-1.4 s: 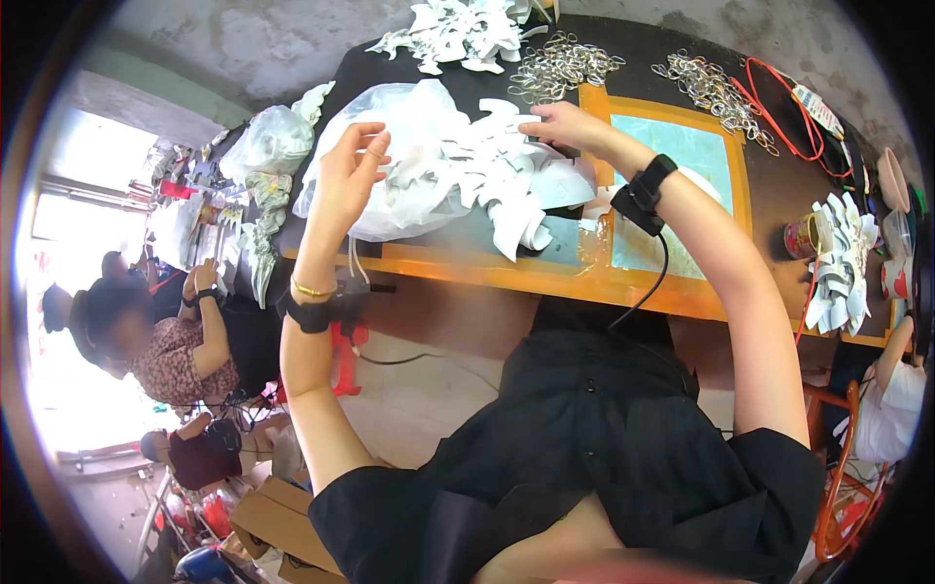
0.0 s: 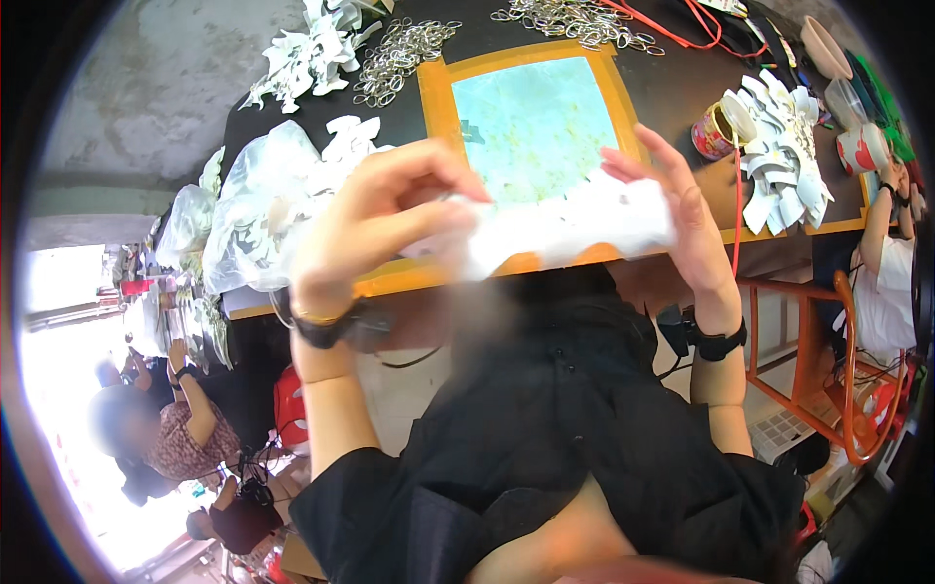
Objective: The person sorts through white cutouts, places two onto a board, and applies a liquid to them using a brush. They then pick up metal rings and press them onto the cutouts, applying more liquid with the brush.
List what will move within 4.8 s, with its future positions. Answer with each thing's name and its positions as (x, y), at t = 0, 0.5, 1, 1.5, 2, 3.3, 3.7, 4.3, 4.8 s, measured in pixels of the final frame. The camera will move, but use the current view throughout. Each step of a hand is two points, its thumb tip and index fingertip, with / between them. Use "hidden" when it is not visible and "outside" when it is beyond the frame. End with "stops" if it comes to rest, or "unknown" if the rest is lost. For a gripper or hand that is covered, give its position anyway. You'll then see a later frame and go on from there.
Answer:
white arched cutout: (570, 226) (577, 208) (556, 207) (558, 200) (590, 204) stops
white arched cutout: hidden hidden hidden (301, 206) (516, 153) (561, 141) stops
left hand: (451, 216)/(458, 201) (528, 220)/(523, 213) (369, 209)/(349, 196) (328, 214)/(325, 221) (575, 197)/(569, 187) unknown
right hand: (673, 193)/(630, 149) (629, 205)/(621, 181) (611, 214)/(605, 191) (616, 203)/(615, 166) (592, 168)/(576, 138) unknown

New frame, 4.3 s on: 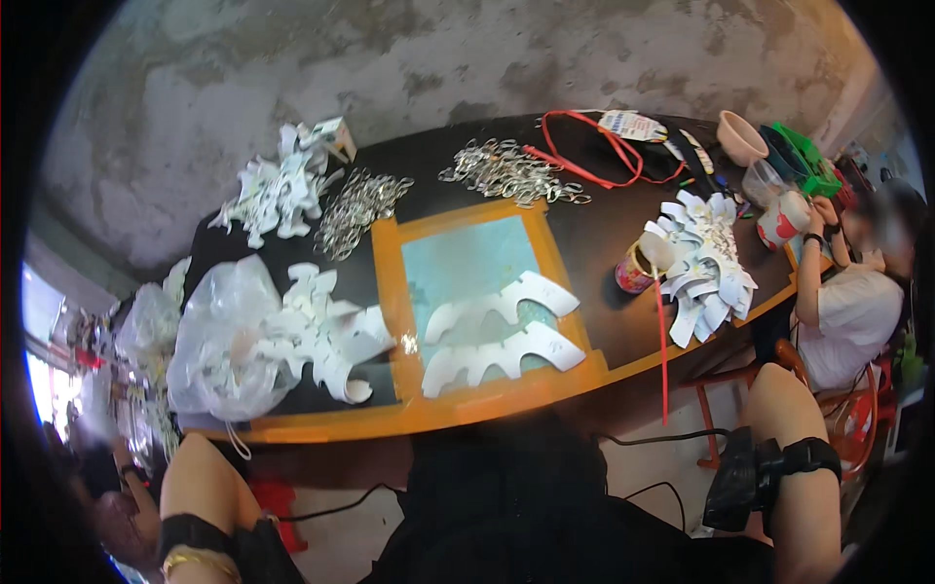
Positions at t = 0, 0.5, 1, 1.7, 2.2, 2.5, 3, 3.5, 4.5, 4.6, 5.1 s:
red-handled brush: (663, 350) (663, 350) (674, 346) (770, 375) (691, 312) (681, 308) (684, 304) (684, 304) (706, 295) (710, 297) (703, 325)
right hand: outside (741, 329)/(746, 304) (654, 340)/(662, 326) (775, 365)/(757, 361) (674, 295)/(676, 295) (690, 321)/(705, 287) unknown

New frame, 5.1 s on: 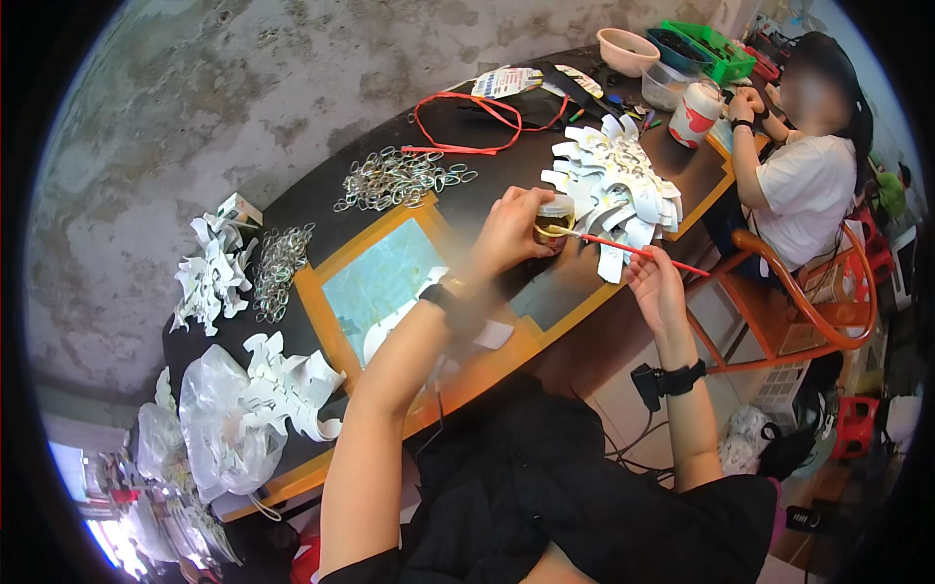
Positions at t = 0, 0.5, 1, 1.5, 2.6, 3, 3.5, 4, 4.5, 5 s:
red-handled brush: (636, 251) (605, 225) (621, 248) (617, 261) (690, 110) (533, 273) (456, 341) (456, 342) (450, 346) (444, 342)
left hand: (554, 246)/(551, 198) (553, 248)/(549, 198) (555, 248)/(549, 198) (553, 247)/(550, 198) (547, 258)/(557, 183) (458, 394)/(444, 358) (430, 375)/(397, 348) stops
right hand: (656, 246)/(644, 249) (590, 219)/(585, 229) (646, 248)/(633, 250) (639, 268)/(623, 260) (742, 172)/(726, 139) (579, 286)/(550, 275) (458, 342)/(444, 339) (454, 339)/(441, 342) (445, 345)/(434, 348) (443, 344)/(431, 345)

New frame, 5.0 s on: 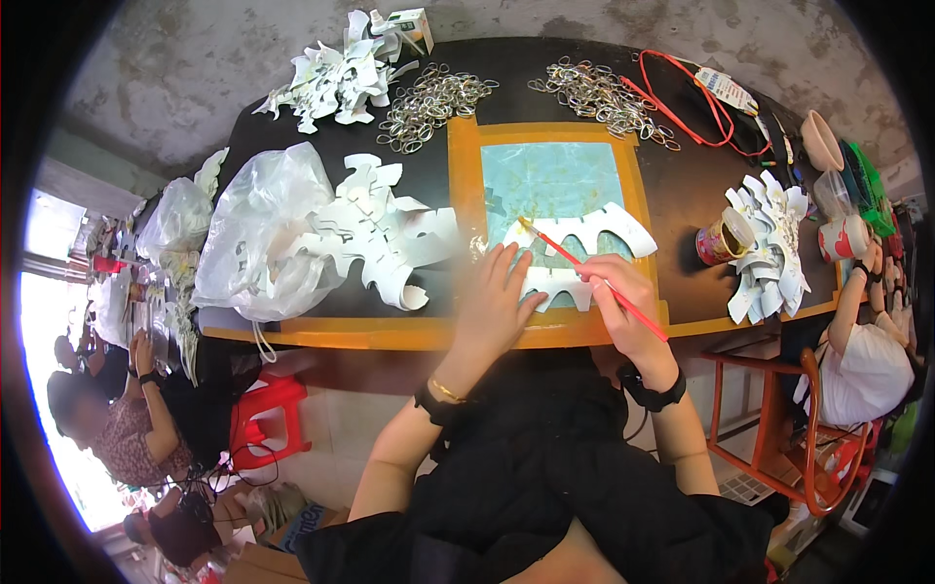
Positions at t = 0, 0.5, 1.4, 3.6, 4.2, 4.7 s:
red-handled brush: (592, 279) (596, 284) (591, 281) (593, 282) (579, 303) (589, 293)
right hand: (598, 281)/(584, 274) (602, 283)/(587, 279) (594, 280)/(582, 273) (597, 279)/(582, 276) (582, 305)/(570, 296) (593, 298)/(582, 286)

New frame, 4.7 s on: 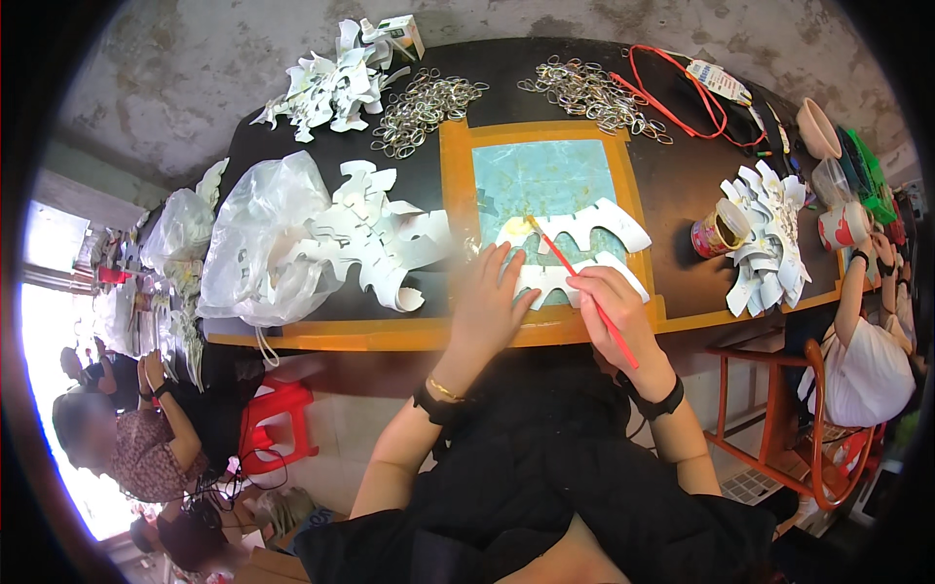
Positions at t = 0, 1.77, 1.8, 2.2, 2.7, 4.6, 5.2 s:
red-handled brush: (581, 289) (778, 287) (780, 289) (752, 292) (796, 289) (597, 300) (609, 300)
right hand: (586, 294)/(575, 283) (787, 278)/(771, 273) (791, 284)/(774, 279) (774, 306)/(761, 298) (810, 332)/(805, 309) (601, 310)/(590, 297) (612, 308)/(602, 296)

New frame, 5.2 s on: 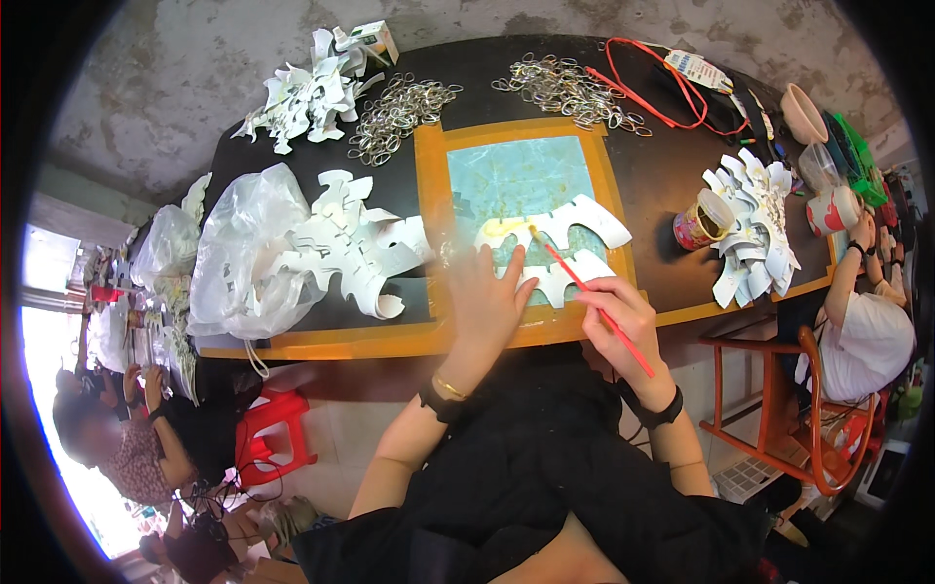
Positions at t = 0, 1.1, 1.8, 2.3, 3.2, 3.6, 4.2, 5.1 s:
red-handled brush: (590, 298) (593, 295) (581, 298) (583, 292) (616, 277) (676, 218) (655, 187) (658, 212)
left hand: (530, 281)/(519, 249) (530, 280)/(518, 248) (530, 281)/(519, 250) (530, 281)/(519, 249) (570, 266)/(558, 232) (578, 256)/(562, 224) (579, 249)/(570, 240) (576, 252)/(568, 242)
right hand: (593, 307)/(582, 294) (592, 300)/(582, 289) (587, 308)/(572, 294) (584, 302)/(572, 288) (619, 291)/(607, 277) (705, 234)/(693, 218) (679, 230)/(674, 216) (678, 243)/(672, 237)

